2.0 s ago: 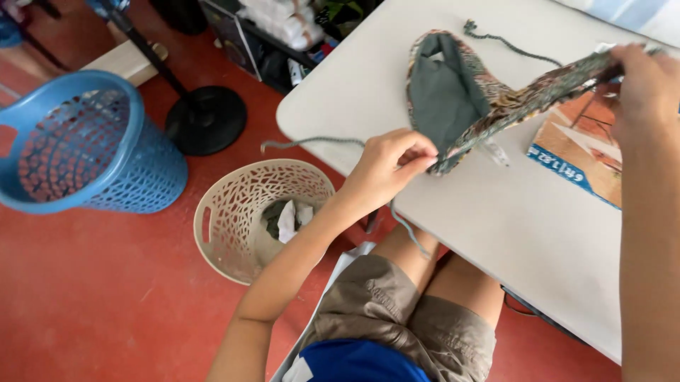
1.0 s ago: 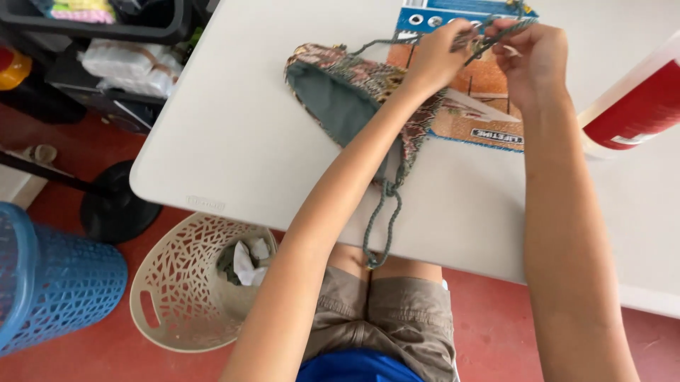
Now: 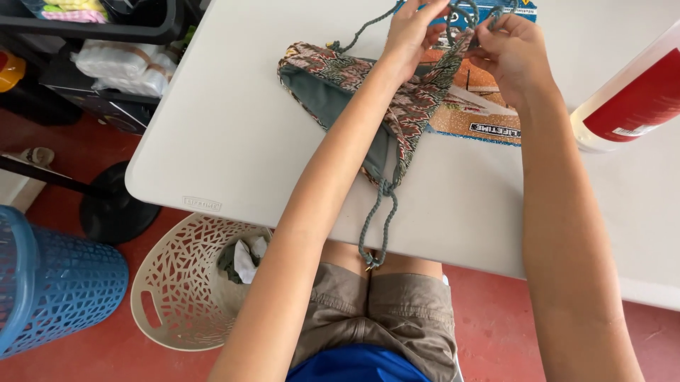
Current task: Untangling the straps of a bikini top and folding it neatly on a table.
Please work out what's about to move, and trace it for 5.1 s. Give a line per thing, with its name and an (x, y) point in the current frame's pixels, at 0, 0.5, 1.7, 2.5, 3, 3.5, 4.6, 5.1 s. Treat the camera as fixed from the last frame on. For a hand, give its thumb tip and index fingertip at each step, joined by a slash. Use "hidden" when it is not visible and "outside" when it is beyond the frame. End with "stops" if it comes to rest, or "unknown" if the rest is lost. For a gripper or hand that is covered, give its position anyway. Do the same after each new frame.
patterned bikini piece with green cord ties: (372, 95) (373, 101) (365, 107) (370, 107) (372, 107) (362, 105) (363, 104) (368, 103)
left hand: (442, 4)/outside (400, 22)/(392, 34) (422, 37)/(419, 39) (406, 26)/(411, 22) (440, 8)/(462, 4) (464, 24)/(450, 27) (472, 45)/(462, 33) (457, 36)/(458, 35)
right hand: (479, 27)/(483, 33) (535, 32)/(567, 24) (457, 54)/(467, 69) (524, 9)/outside (475, 25)/(474, 23) (467, 40)/(460, 45) (485, 18)/(472, 23) (468, 28)/(462, 33)

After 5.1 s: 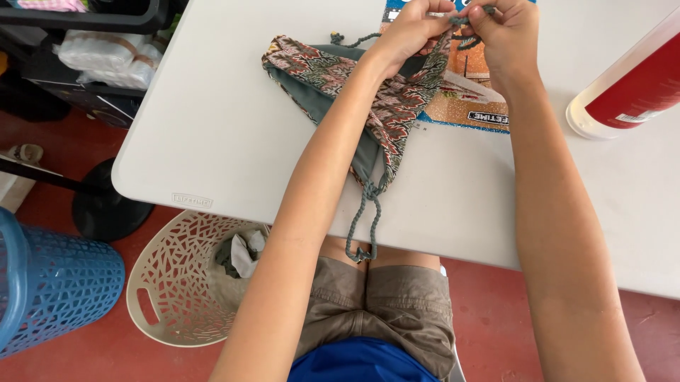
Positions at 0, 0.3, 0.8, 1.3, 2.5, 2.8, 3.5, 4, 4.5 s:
patterned bikini piece with green cord ties: (363, 91) (362, 91) (359, 92) (376, 93) (377, 99) (368, 94) (367, 95) (357, 100) (337, 86)
left hand: (457, 18)/(457, 17) (455, 13)/(451, 12) (476, 23)/(470, 25) (456, 15)/(456, 24) (409, 13)/(399, 26) (385, 7)/(379, 18) outside (300, 74)/(298, 57) (270, 48)/(277, 38)
right hand: (469, 8)/(462, 14) (457, 26)/(473, 14) (488, 38)/(482, 17) (486, 13)/(475, 18) (462, 52)/(473, 58) (468, 87)/(474, 91) (450, 48)/(464, 53) (411, 73)/(420, 44) (372, 81)/(385, 76)

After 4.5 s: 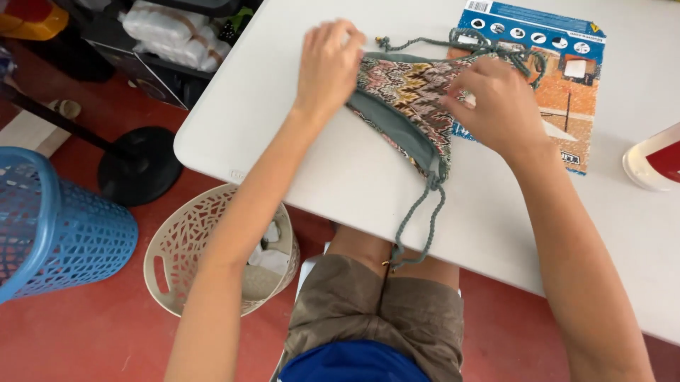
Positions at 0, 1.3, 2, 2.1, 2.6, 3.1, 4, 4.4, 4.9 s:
patterned bikini piece with green cord ties: (404, 98) (401, 98) (416, 110) (416, 108) (417, 104) (413, 99) (415, 99) (405, 95) (411, 83)
left hand: (349, 52)/(358, 45) (389, 325)/(367, 313) (453, 82)/(455, 80) (447, 90)/(446, 76) (377, 107)/(370, 106) (507, 58)/(529, 58) (419, 26)/(477, 6) (416, 31)/(439, 27) (480, 159)/(449, 141)
right hand: (439, 99)/(453, 97) (472, 78)/(505, 117) (445, 114)/(432, 57) (440, 115)/(431, 93) (572, 62)/(552, 74) (588, 58)/(579, 90) (549, 48)/(535, 67) (511, 82)/(507, 93) (541, 70)/(545, 84)

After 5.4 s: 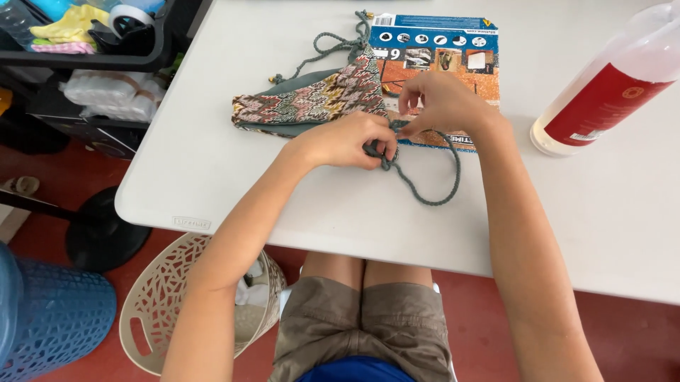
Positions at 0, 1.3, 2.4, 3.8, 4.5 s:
patterned bikini piece with green cord ties: (324, 101) (314, 100) (310, 99) (313, 107) (311, 108)
left hand: (379, 165)/(387, 159) (389, 121)/(385, 113) (367, 134)/(373, 131) (386, 95)/(380, 110) (370, 107)/(377, 58)
right hand: (400, 138)/(402, 116) (419, 147)/(421, 141) (392, 129)/(398, 133) (402, 82)/(409, 75) (364, 102)/(358, 99)

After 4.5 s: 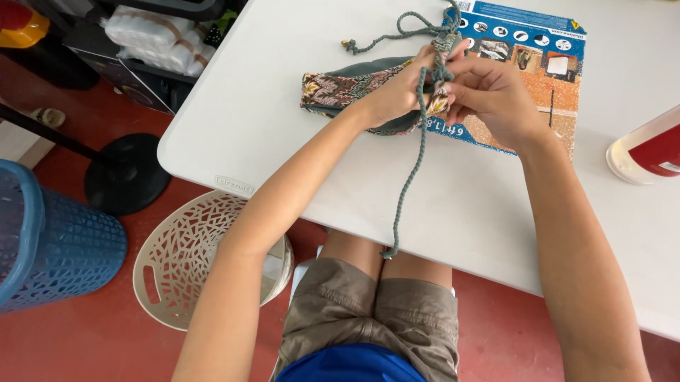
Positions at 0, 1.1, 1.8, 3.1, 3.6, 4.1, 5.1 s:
patterned bikini piece with green cord ties: (382, 87) (392, 97) (413, 95) (387, 94) (396, 97) (389, 102) (397, 102)
left hand: (446, 96)/(465, 44) (436, 57)/(430, 82) (460, 202)/(443, 186) (467, 83)/(477, 73) (513, 10)/(504, 44) (472, 29)/(448, 49) (471, 78)/(483, 76)
right hand: (445, 89)/(438, 84) (590, 44)/(557, 85) (500, 136)/(496, 122) (495, 66)/(481, 55) (463, 79)/(447, 89) (467, 73)/(455, 94) (500, 65)/(490, 70)

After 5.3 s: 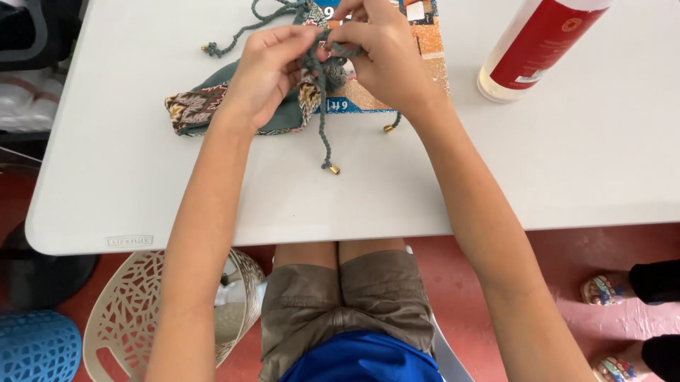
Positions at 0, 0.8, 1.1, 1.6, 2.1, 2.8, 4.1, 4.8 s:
patterned bikini piece with green cord ties: (260, 98) (265, 90) (267, 88) (264, 92) (275, 85) (245, 90) (259, 85) (261, 74)
left hand: (308, 35)/(327, 35) (241, 24)/(237, 37) (264, 37)/(267, 49) (287, 72)/(298, 78) (226, 103)/(209, 94) (182, 120)/(200, 114) (193, 100)/(203, 97) (262, 113)/(248, 81)
right hand: (350, 41)/(331, 46) (315, 145)/(311, 147) (336, 42)/(340, 65) (354, 70)/(322, 56) (348, 138)/(342, 128) (271, 100)/(271, 73) (259, 145)/(251, 131) (290, 117)/(289, 104)

